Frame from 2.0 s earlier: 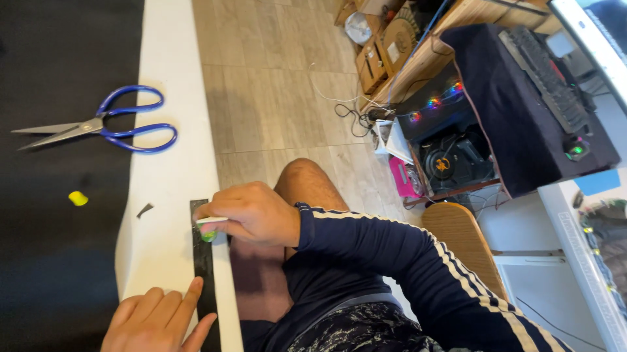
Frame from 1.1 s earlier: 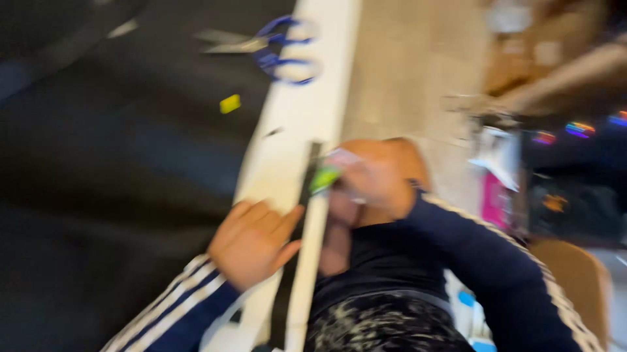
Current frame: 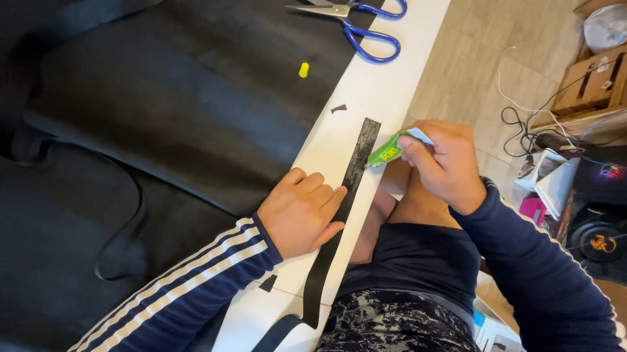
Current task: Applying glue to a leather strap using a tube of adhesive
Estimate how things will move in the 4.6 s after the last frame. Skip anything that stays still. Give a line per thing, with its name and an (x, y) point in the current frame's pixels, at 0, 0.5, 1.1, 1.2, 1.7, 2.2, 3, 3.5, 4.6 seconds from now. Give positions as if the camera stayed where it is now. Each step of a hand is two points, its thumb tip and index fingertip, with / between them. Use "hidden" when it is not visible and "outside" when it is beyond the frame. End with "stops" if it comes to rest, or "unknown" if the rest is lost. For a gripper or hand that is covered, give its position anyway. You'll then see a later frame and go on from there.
green glue tube: (393, 149) (388, 151) (383, 159) (381, 165) (384, 154) (371, 172) (371, 155) (368, 157) (372, 155)
wide black leather strap: (328, 244) (327, 248) (327, 249) (328, 247) (327, 249) (326, 249) (322, 249) (321, 250) (319, 253)
left hand: (346, 222)/(344, 190) (347, 223)/(344, 191) (347, 224)/(343, 192) (347, 224)/(344, 192) (347, 224)/(342, 192) (346, 223)/(342, 193) (344, 211)/(324, 219) stops
right hand: (398, 136)/(405, 157) (392, 138)/(403, 160) (387, 148)/(398, 158) (385, 156)/(397, 164) (385, 145)/(396, 159) (373, 163)/(393, 176) (375, 151)/(385, 150) (373, 151)/(393, 163) (376, 143)/(389, 160)

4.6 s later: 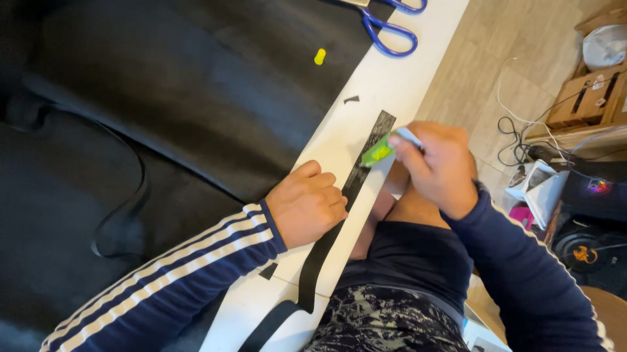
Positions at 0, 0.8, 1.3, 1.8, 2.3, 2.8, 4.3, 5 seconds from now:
green glue tube: (385, 149) (395, 150) (389, 166) (456, 131) (423, 151) (438, 151) (365, 170) (352, 185)
wide black leather strap: (324, 244) (326, 242) (326, 243) (325, 241) (314, 255) (318, 264) (314, 254) (314, 254)
left hand: (353, 206)/(330, 211) (352, 203)/(332, 208) (353, 206)/(332, 210) (352, 201)/(331, 207) (334, 215)/(320, 216) (324, 312)/(314, 262) (310, 292)/(302, 265) (310, 290)/(303, 263)
right hand: (390, 137)/(401, 156) (401, 141)/(404, 154) (386, 160)/(405, 174) (481, 121)/(456, 123) (441, 148)/(421, 145) (451, 145)/(432, 141) (367, 162)/(365, 164) (353, 182)/(351, 178)

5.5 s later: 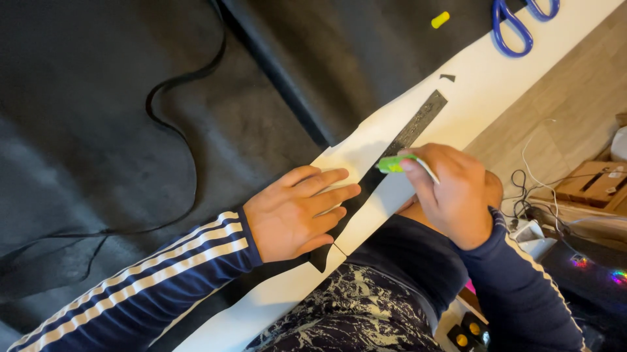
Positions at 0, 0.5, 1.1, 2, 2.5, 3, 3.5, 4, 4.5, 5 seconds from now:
green glue tube: (400, 164) (418, 157) (409, 154) (405, 173) (408, 174) (410, 174) (409, 172) (397, 182) (395, 178) (408, 158)
right hand: (408, 159)/(406, 158) (424, 152)/(419, 151) (418, 150)/(413, 149) (411, 168)/(409, 169) (413, 169)/(410, 169) (416, 169)/(413, 170) (415, 167)/(414, 167) (402, 180)/(403, 176) (397, 176)/(396, 170) (414, 156)/(414, 155)

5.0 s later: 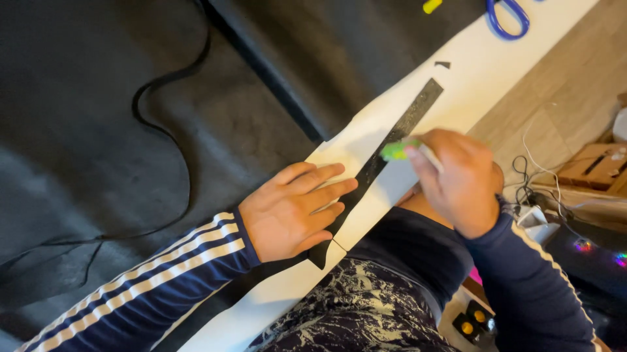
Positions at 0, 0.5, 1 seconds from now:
green glue tube: (405, 151) (401, 152) (393, 159)
right hand: (411, 148)/(411, 147) (407, 147)/(407, 147) (398, 154)/(399, 152)

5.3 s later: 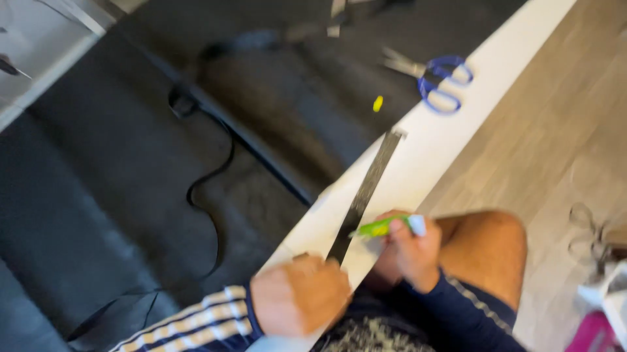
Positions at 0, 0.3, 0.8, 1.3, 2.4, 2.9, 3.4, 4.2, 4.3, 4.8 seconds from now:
green glue tube: (388, 227) (409, 217) (414, 209) (414, 205) (393, 196) (390, 196) (395, 196) (398, 204) (396, 206) (395, 210)
wide black leather strap: (342, 244) (337, 249) (343, 235) (358, 234) (349, 259) stops
left hand: (347, 301)/(340, 299) (323, 313)/(327, 278) (344, 308)/(341, 253) (348, 277)/(358, 238) (328, 313)/(359, 238) stops
right hand: (395, 221)/(382, 220) (415, 210)/(402, 208) (419, 201)/(408, 201) (416, 202)/(408, 201) (391, 194)/(394, 196) (386, 194)/(392, 196) (390, 195)/(393, 200) (397, 198)/(404, 201) (393, 204)/(398, 205) (389, 209)/(397, 210)

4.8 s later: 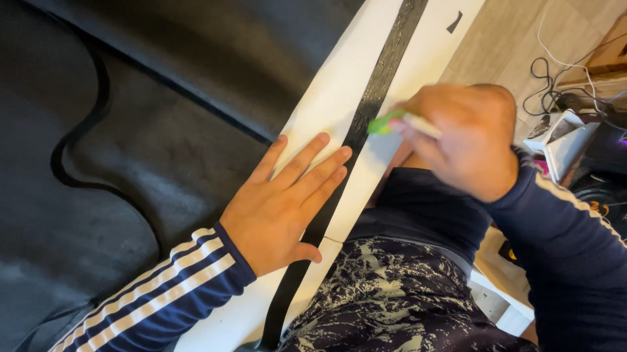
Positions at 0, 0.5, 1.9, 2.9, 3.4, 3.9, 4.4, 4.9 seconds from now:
green glue tube: (396, 123) (386, 140) (370, 130) (358, 159) (369, 151) (382, 141) (391, 137) (399, 121)
wide black leather strap: (332, 198) (332, 198) (337, 185) stops
left hand: (319, 261)/(344, 167) (319, 260)/(344, 168) (307, 266)/(328, 202) stops
right hand: (389, 125)/(396, 121) (383, 137)/(387, 127) (363, 136)/(371, 129) (358, 154)/(360, 150) (370, 149)/(376, 145) (382, 140)/(385, 136) (386, 140)/(387, 134) (398, 118)/(399, 119)

